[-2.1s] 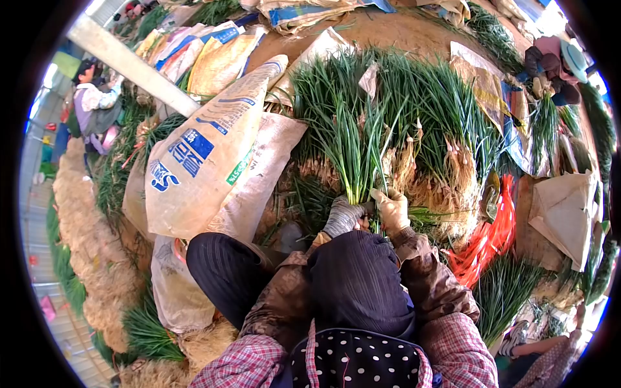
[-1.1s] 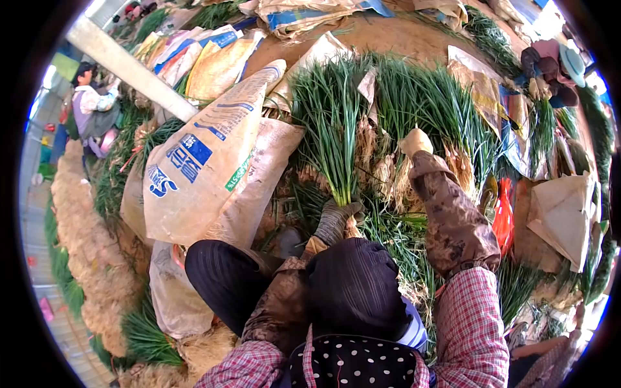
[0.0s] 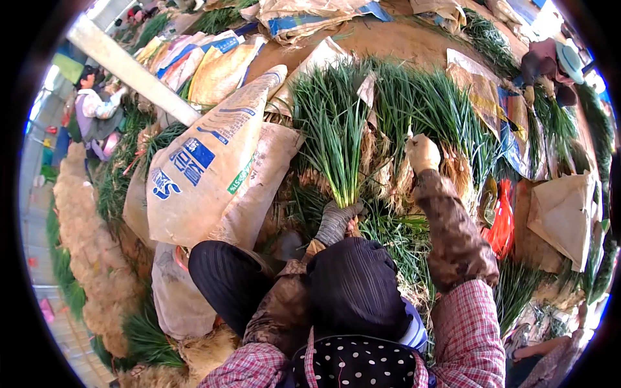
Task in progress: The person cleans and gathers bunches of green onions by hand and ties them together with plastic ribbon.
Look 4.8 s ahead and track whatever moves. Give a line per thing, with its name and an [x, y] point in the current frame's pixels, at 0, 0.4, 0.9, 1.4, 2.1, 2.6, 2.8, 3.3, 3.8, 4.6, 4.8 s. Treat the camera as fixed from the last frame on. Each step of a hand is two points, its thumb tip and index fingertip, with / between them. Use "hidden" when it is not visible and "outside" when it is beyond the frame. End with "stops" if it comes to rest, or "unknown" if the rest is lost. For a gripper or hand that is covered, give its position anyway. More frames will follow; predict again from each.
left hand: [362, 204]/[359, 204] [368, 213]/[362, 217] [366, 211]/[359, 215] [363, 209]/[359, 204] [361, 209]/[357, 206] [355, 206]/[351, 213] [358, 208]/[358, 209] [365, 212]/[360, 215] [361, 207]/[359, 206] [363, 209]/[361, 215] [367, 212]/[360, 219]
right hand: [406, 144]/[412, 148] [367, 225]/[367, 228] [363, 188]/[367, 188] [370, 181]/[362, 184] [376, 205]/[378, 201] [404, 150]/[407, 154] [380, 199]/[381, 197] [364, 197]/[367, 195] [369, 231]/[372, 230] [363, 231]/[366, 230] [362, 199]/[365, 194]

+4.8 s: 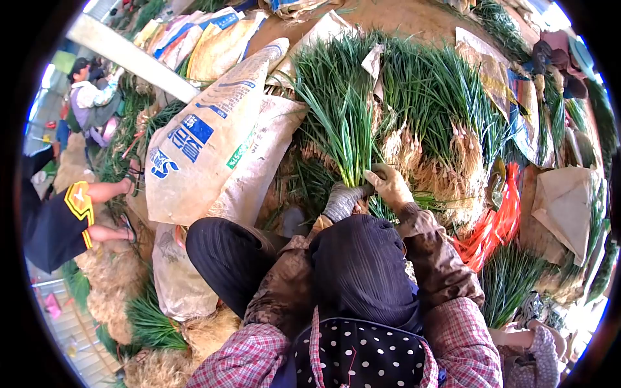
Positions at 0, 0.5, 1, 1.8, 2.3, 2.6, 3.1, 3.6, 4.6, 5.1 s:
bunch of green onions: [350, 150] [349, 153] [312, 128] [338, 156] [335, 155] [339, 156] [346, 157] [354, 159] [352, 151] [293, 141]
left hand: [373, 186]/[365, 194] [363, 192]/[356, 195] [345, 162]/[346, 141] [360, 187]/[356, 196] [363, 184]/[356, 192] [361, 191]/[350, 198] [359, 194]/[350, 194] [347, 190]/[339, 185] [336, 195]/[330, 190] [319, 166]/[315, 165]
right hand: [367, 173]/[371, 168] [371, 192]/[376, 191] [382, 233]/[388, 229] [364, 185]/[370, 188] [373, 168]/[369, 171] [357, 177]/[360, 176] [368, 182]/[369, 178] [361, 142]/[363, 140] [325, 185]/[325, 181] [374, 228]/[377, 215]

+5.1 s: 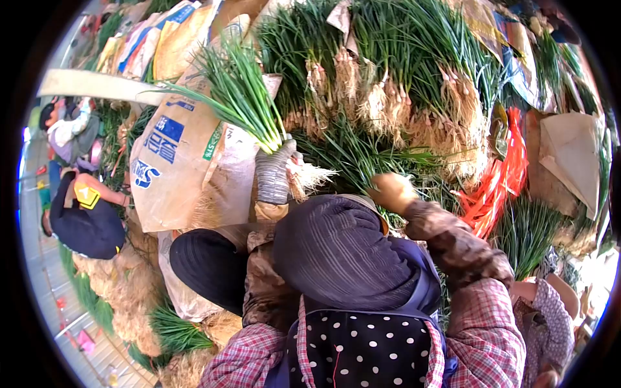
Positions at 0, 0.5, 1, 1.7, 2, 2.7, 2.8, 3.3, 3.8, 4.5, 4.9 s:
bunch of green onions: [260, 118] [284, 116] [280, 113] [277, 106] [284, 102] [284, 121] [287, 118] [288, 117] [329, 115] [321, 111] [330, 118]
left hand: [293, 139]/[290, 139] [313, 143]/[308, 146] [328, 145]/[324, 149] [326, 138]/[325, 141] [331, 138]/[330, 138] [327, 142]/[332, 146] [328, 139]/[332, 143] [338, 136]/[339, 132] [359, 144]/[358, 143] [354, 141]/[351, 149] [352, 151]/[336, 155]
right hand: [370, 195]/[371, 180] [355, 176]/[365, 139] [395, 210]/[393, 196] [375, 179]/[373, 160] [376, 175]/[376, 156] [353, 144]/[342, 102] [254, 192]/[199, 127] [308, 144]/[297, 107] [378, 81]/[386, 84] [359, 125]/[365, 119] [356, 139]/[357, 135]

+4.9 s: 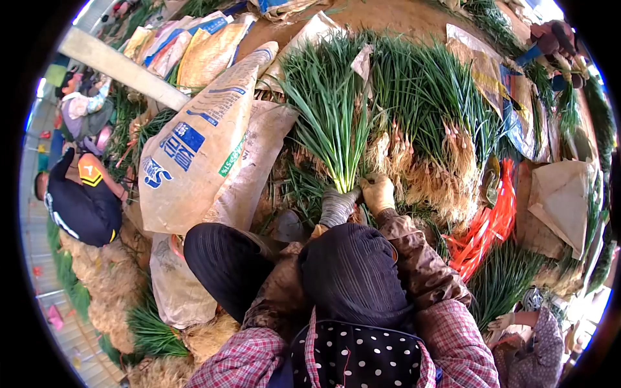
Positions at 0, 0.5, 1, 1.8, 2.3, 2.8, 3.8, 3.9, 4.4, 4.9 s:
left hand: [357, 190]/[342, 191] [355, 188]/[351, 188] [363, 184]/[350, 189] [362, 195]/[348, 194] [367, 195]/[360, 201] [365, 201]/[351, 201] [369, 195]/[361, 198] [369, 195]/[361, 200] [372, 195]/[370, 183] [375, 196]/[366, 199]
right hand: [362, 180]/[363, 176] [391, 139]/[393, 140] [362, 205]/[367, 199] [391, 153]/[403, 152] [367, 220]/[364, 211] [366, 175]/[367, 175] [372, 215]/[375, 215] [370, 221]/[369, 217] [407, 149]/[411, 151] [379, 191]/[377, 183]

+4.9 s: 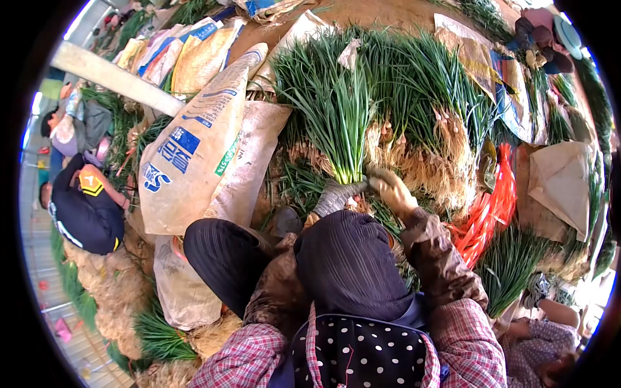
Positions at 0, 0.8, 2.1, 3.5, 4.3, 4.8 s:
left hand: [368, 184]/[360, 189] [365, 186]/[359, 178] [363, 186]/[345, 188] [358, 180]/[357, 186] [351, 175]/[361, 171] [354, 179]/[358, 171]
right hand: [372, 180]/[370, 172] [399, 150]/[406, 146] [363, 173]/[367, 171] [369, 167]/[375, 169] [365, 193]/[366, 192] [387, 117]/[394, 119]

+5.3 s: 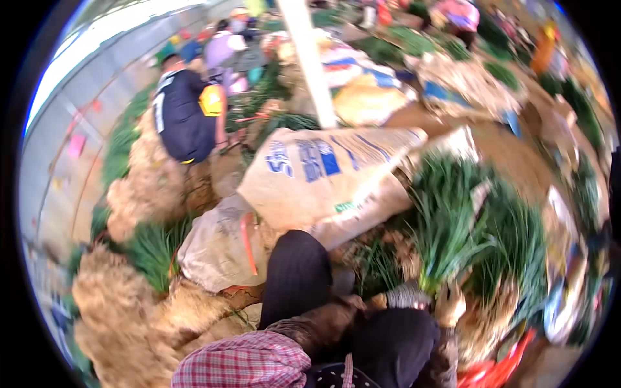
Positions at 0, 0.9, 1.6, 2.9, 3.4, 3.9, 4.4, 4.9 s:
bunch of green onions: [437, 260] [440, 256] [436, 218] [226, 184] [200, 201] [211, 197] [260, 184] [266, 188]
beige woven sack with blue print: [318, 173] [318, 173] [318, 173] [318, 173] [314, 166] [378, 164] [314, 176] [314, 176]
left hand: [429, 294]/[424, 298] [426, 302]/[424, 302] [446, 248]/[454, 242] [272, 226]/[271, 211] [230, 228]/[236, 227] [233, 218]/[238, 215] [274, 199]/[281, 200] [266, 213]/[259, 209]
right hand: [447, 282]/[449, 280] [440, 285]/[442, 291] [461, 292]/[462, 293] [392, 260]/[394, 244] [353, 178]/[357, 182] [473, 170]/[478, 185] [453, 195]/[466, 180] [308, 211]/[320, 202]

